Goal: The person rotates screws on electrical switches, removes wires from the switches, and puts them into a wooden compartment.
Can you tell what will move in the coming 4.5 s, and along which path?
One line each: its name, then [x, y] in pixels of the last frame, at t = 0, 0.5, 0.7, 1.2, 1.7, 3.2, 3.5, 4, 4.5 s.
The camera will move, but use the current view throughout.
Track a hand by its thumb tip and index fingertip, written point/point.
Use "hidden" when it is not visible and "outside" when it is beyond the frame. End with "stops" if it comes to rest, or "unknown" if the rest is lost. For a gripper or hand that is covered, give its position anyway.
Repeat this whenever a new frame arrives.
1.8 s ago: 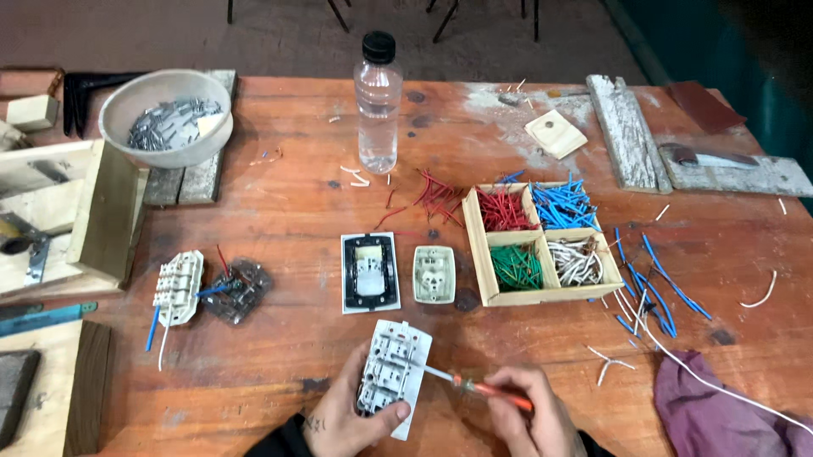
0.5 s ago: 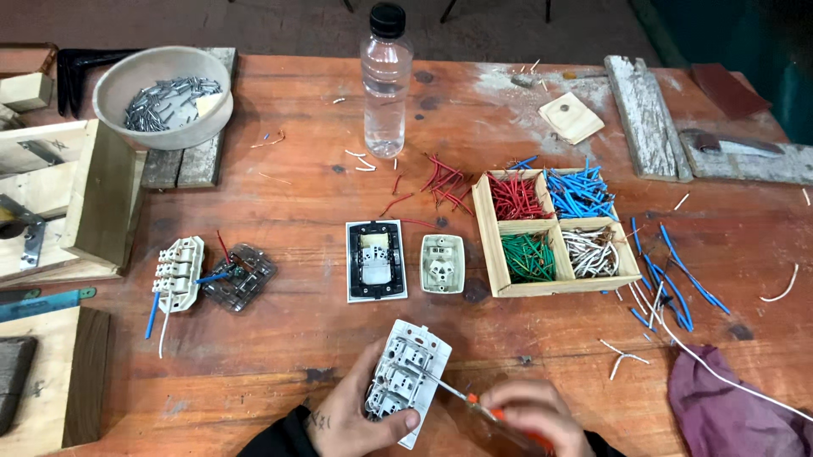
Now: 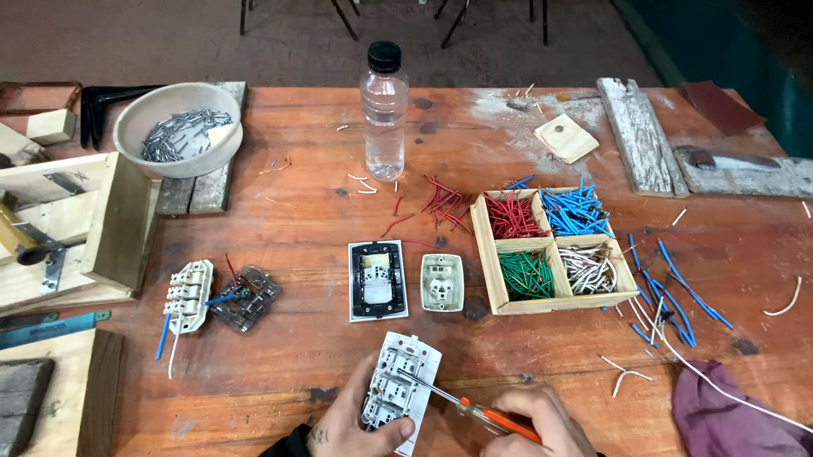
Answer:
orange-handled screwdriver: [478, 411] [473, 400] [466, 396] [468, 399] [462, 396] [469, 400] stops
right hand: [492, 451]/[493, 424] [504, 409]/[493, 384] [488, 415]/[477, 392] [511, 425]/[498, 393] [478, 410]/[484, 384] [498, 415]/[491, 390] [483, 427]/[477, 414] stops

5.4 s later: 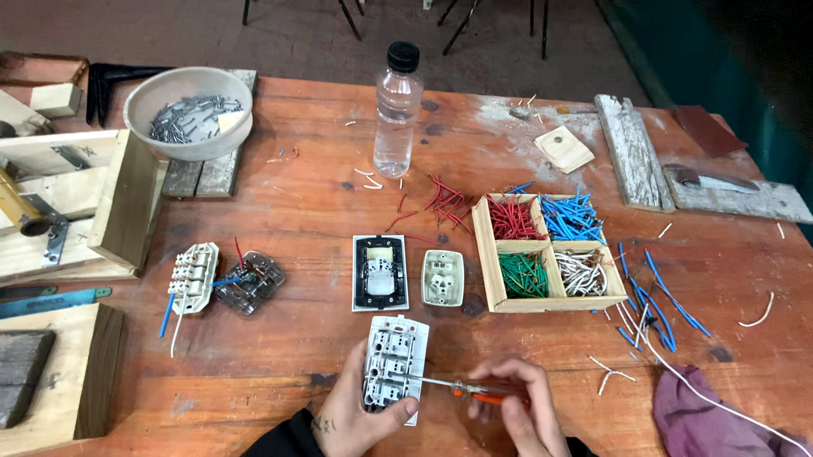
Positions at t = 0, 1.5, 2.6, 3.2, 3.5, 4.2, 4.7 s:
white triple switch plate: [395, 367] [395, 365] [397, 367] [401, 367] [413, 376] [424, 398] [411, 373]
orange-handled screwdriver: [466, 388] [463, 389] [465, 393] [470, 387] [538, 414] [538, 444] [487, 423]
left hand: [414, 403]/[391, 340] [410, 396]/[392, 338] [415, 399]/[394, 339] [414, 402]/[399, 341] [421, 411]/[410, 354] [417, 431]/[435, 390] [422, 428]/[419, 370]
right hand: [504, 404]/[495, 380] [487, 416]/[481, 404] [492, 419]/[489, 404] [512, 404]/[512, 361] [591, 388]/[567, 350] [533, 444]/[522, 420] [538, 439]/[526, 435]

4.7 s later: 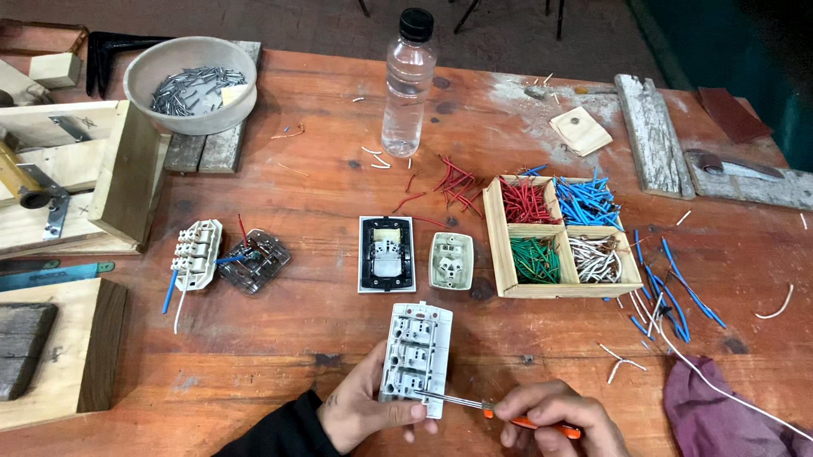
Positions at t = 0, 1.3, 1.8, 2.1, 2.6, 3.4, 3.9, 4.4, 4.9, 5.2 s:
white triple switch plate: [417, 357] [404, 341] [405, 345] [404, 343] [403, 341] [402, 341] [405, 342] [409, 355] stops
orange-handled screwdriver: [495, 410] [476, 380] [477, 383] [477, 382] [479, 375] [478, 377] [479, 378] [584, 362] [534, 335] [542, 326]
left hand: [426, 412]/[424, 354] [416, 389]/[408, 340] [417, 394]/[411, 337] [417, 391]/[408, 337] [416, 389]/[407, 339] [417, 390]/[408, 336] [419, 393]/[411, 332] [419, 387]/[414, 347] [420, 394]/[392, 352] [421, 394]/[394, 360]
right hand: [547, 428]/[536, 424] [502, 400]/[491, 379] [512, 390]/[505, 370] [513, 387]/[502, 372] [514, 390]/[501, 373] [517, 390]/[504, 374] [520, 392]/[507, 372] [576, 360]/[576, 338] [437, 375]/[427, 368] [461, 380]/[438, 375]

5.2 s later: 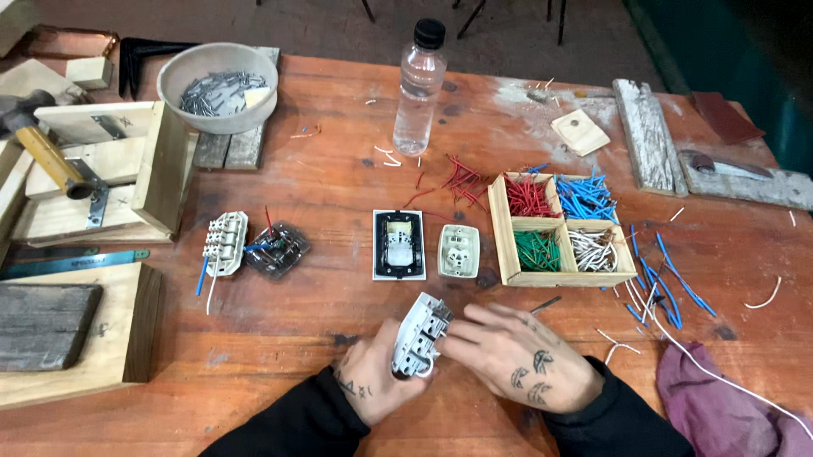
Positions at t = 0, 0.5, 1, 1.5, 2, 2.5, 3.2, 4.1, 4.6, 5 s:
white triple switch plate: [419, 335] [418, 332] [418, 333] [410, 333] [412, 337] [407, 333] [338, 246] stops
orange-handled screwdriver: [541, 306] [558, 308] [534, 320] [542, 317] [721, 289] [705, 291] hidden [647, 370] [637, 371] [638, 368]
clear dark switch with coloured wires: [277, 250] [277, 250] [277, 250] [277, 250] [277, 250] [277, 250] [277, 250] [278, 249] [285, 260] [289, 272]
short white wire: [424, 366] [426, 361] [423, 370] [428, 372] [602, 231] hidden hidden hidden hidden hidden
left hand: [430, 372]/[404, 342] [429, 368]/[407, 336] [428, 372]/[404, 338] [424, 369]/[402, 331] [420, 372]/[407, 332] [417, 366]/[396, 320] [349, 275]/[318, 246] [290, 276]/[286, 267] [317, 291]/[301, 283] [313, 308]/[298, 310]
right hand: [468, 355]/[447, 350] [464, 346]/[442, 337] [447, 369]/[433, 366] [459, 360]/[442, 362] [604, 238]/[611, 235] [599, 244]/[602, 230] [607, 265]/[610, 241] [601, 353]/[602, 326] [598, 357]/[596, 333] [601, 362]/[603, 333]

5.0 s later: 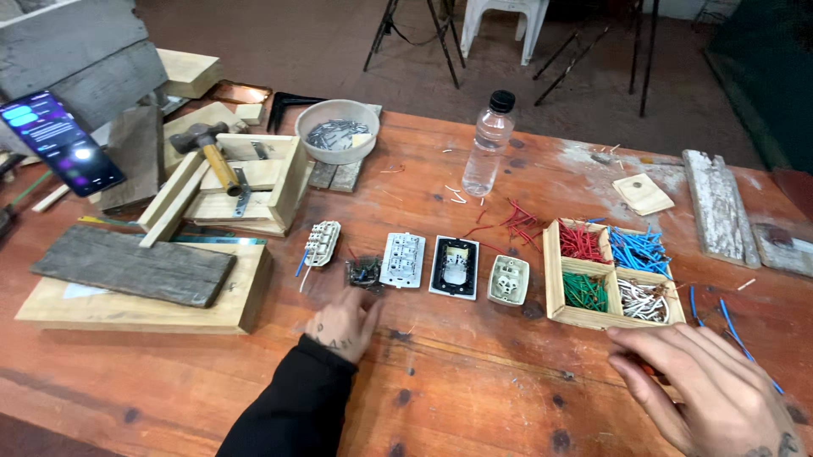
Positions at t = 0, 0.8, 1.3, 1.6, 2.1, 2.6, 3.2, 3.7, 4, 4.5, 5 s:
orange-handled screwdriver: [648, 369] [645, 369] [646, 382] [659, 399] [555, 336] [540, 347] [539, 341] [526, 355] [522, 358] [522, 352] [521, 367]
clear dark switch with coloured wires: [365, 272] [366, 274] [365, 281] [361, 286] [434, 312] [454, 336] [464, 337] [453, 338] [452, 337] [451, 332] [455, 338]
left hand: [378, 303]/[367, 303] [365, 287]/[349, 260] [368, 293]/[352, 278] [366, 294]/[351, 282] [435, 322]/[430, 301] [453, 349]/[457, 324] [455, 339]/[461, 314] [466, 357]/[461, 315] [464, 356]/[462, 316] [461, 347]/[464, 313] [462, 353]/[464, 322]
right hand: [616, 363]/[618, 336] [611, 363]/[613, 335] [610, 368]/[611, 343] [618, 383]/[622, 355] [582, 357]/[582, 344] [568, 359]/[562, 342] [570, 354]/[563, 342] [552, 363]/[543, 352] [563, 366]/[536, 359] [543, 373]/[531, 362] [548, 377]/[536, 362]

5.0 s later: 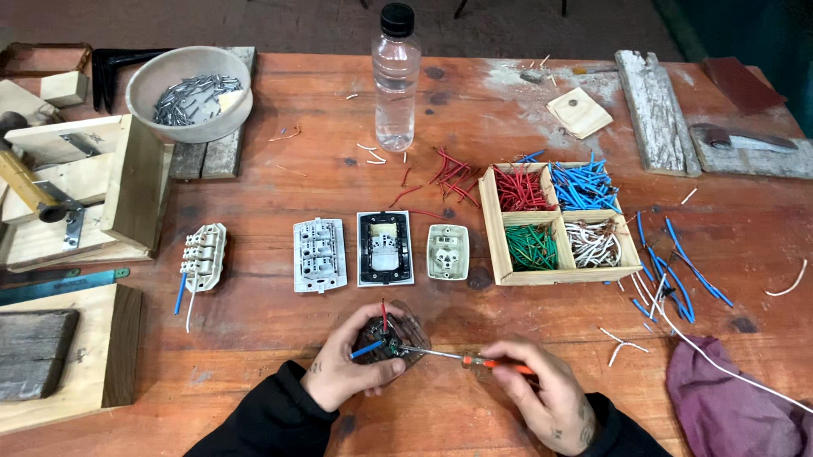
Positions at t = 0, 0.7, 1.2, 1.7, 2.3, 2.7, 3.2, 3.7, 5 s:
orange-handled screwdriver: [473, 361] [470, 368] [473, 385] [477, 391] [463, 390] [474, 383] [475, 380] [471, 375] [469, 366]
left hand: [403, 362]/[400, 318] [403, 372]/[400, 321] [404, 385]/[404, 328] [411, 383]/[407, 329] [405, 377]/[407, 325] [407, 374]/[409, 325] [405, 373]/[406, 324] [404, 370]/[401, 319] [400, 367]/[400, 317]
right hand: [503, 368]/[488, 349] [488, 369]/[469, 362] [485, 397]/[479, 386] [485, 405]/[462, 384] [471, 404]/[449, 379] [490, 399]/[447, 379] [517, 374]/[486, 361] [475, 390]/[469, 365] [500, 387]/[477, 382]

